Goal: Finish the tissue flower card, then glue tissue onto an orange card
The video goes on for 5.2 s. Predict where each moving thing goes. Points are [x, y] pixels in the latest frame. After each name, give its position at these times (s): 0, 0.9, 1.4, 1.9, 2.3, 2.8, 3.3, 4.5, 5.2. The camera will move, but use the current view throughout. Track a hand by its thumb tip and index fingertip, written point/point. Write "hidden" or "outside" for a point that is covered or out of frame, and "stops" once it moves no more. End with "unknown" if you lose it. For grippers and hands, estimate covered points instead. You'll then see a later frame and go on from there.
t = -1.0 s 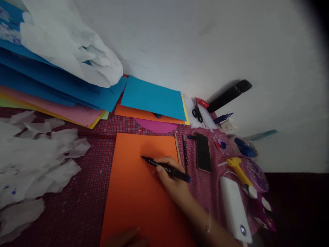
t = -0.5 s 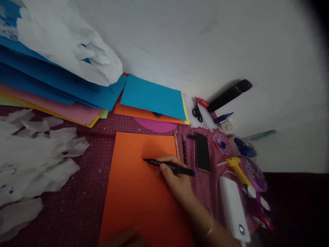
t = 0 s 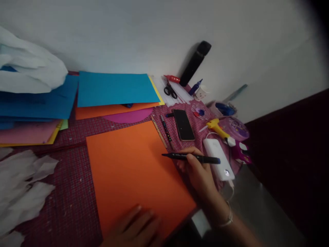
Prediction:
black marker with blue end: [191, 158] [176, 156] [173, 155] [174, 155] [180, 171] [160, 185] [158, 189] [175, 172] [169, 166]
right hand: [187, 153]/[182, 155] [172, 155]/[169, 152] [168, 156]/[165, 153] [169, 156]/[166, 153] [175, 171]/[173, 167] [155, 188]/[151, 183] [152, 193]/[147, 188] [171, 176]/[169, 165] [164, 170]/[160, 158]

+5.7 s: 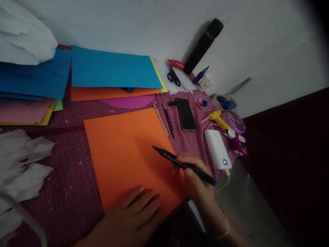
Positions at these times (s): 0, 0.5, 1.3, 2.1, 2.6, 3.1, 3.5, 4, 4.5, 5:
black marker with blue end: [185, 165] [177, 167] [175, 166] [174, 166] [175, 168] [173, 167] [190, 178] [185, 200] [181, 202] [192, 197]
left hand: [150, 224]/[162, 214] [154, 231]/[163, 212] [150, 225]/[162, 215] [152, 226]/[162, 213] [149, 223]/[162, 213] [150, 224]/[162, 214] [146, 226]/[161, 216] [148, 230]/[164, 214] stops
right hand: [184, 169]/[179, 161] [169, 166]/[163, 161] [166, 165]/[162, 160] [166, 165]/[161, 160] [166, 165]/[161, 162] [166, 166]/[161, 163] [181, 174]/[179, 167] [174, 196]/[173, 191] [170, 199]/[166, 193] [184, 193]/[180, 187]

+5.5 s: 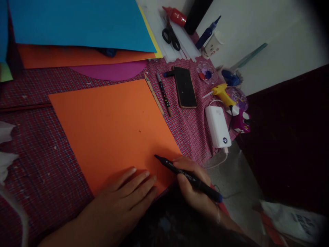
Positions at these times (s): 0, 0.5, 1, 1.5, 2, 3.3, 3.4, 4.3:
black marker with blue end: [188, 177] [186, 174] [184, 174] [184, 175] [192, 165] [162, 134] [163, 137] [185, 162]
left hand: [143, 206]/[157, 192] [143, 207]/[156, 192] [146, 212]/[155, 191] [137, 205]/[157, 193] [149, 217]/[157, 193] [152, 211]/[157, 191] [151, 211]/[158, 191] [150, 218]/[157, 196]
right hand: [177, 172]/[174, 168] [175, 170]/[173, 166] [174, 170]/[171, 165] [173, 169]/[171, 166] [180, 160]/[177, 154] [154, 136]/[151, 134] [154, 136]/[151, 133] [175, 159]/[170, 157]

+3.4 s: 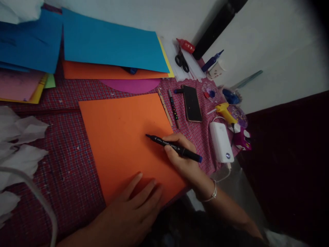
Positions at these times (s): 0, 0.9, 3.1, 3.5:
black marker with blue end: [174, 147] [194, 173] [202, 153] [177, 142]
left hand: [157, 222]/[163, 201] [155, 229]/[162, 206] [89, 233]/[110, 205] [95, 229]/[113, 207]
right hand: [166, 145]/[163, 142] [184, 169]/[179, 167] [207, 153]/[199, 147] [175, 149]/[174, 139]

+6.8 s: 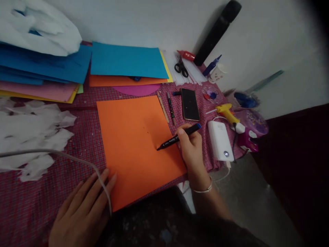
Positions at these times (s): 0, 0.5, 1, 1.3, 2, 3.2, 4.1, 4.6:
black marker with blue end: [179, 138] [180, 137] [179, 136] [158, 145] [148, 148] [146, 147] [153, 150] [164, 154]
left hand: [104, 198]/[113, 178] [113, 200]/[113, 179] [106, 200]/[113, 179] [113, 200]/[113, 178] [105, 200]/[114, 180] [110, 200]/[114, 180] [110, 200]/[114, 179] [103, 201]/[116, 179]
right hand: [178, 129]/[177, 135] [179, 129]/[177, 134] [179, 130]/[176, 135] [156, 149]/[153, 144] [145, 154]/[138, 145] [146, 153]/[139, 145] [151, 154]/[147, 147] [163, 152]/[160, 155]

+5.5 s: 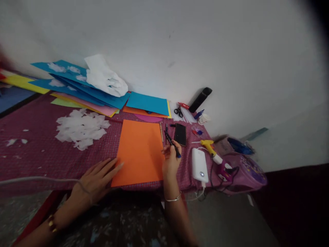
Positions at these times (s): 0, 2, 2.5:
black marker with blue end: [172, 144] [167, 113] [153, 111]
black marker cap: [172, 126] hidden [140, 130]
left hand: [111, 180]/[120, 166] [116, 131]/[119, 134] [131, 113]/[132, 120]
right hand: [172, 146]/[172, 143] [163, 121]/[162, 119] [153, 124]/[145, 115]

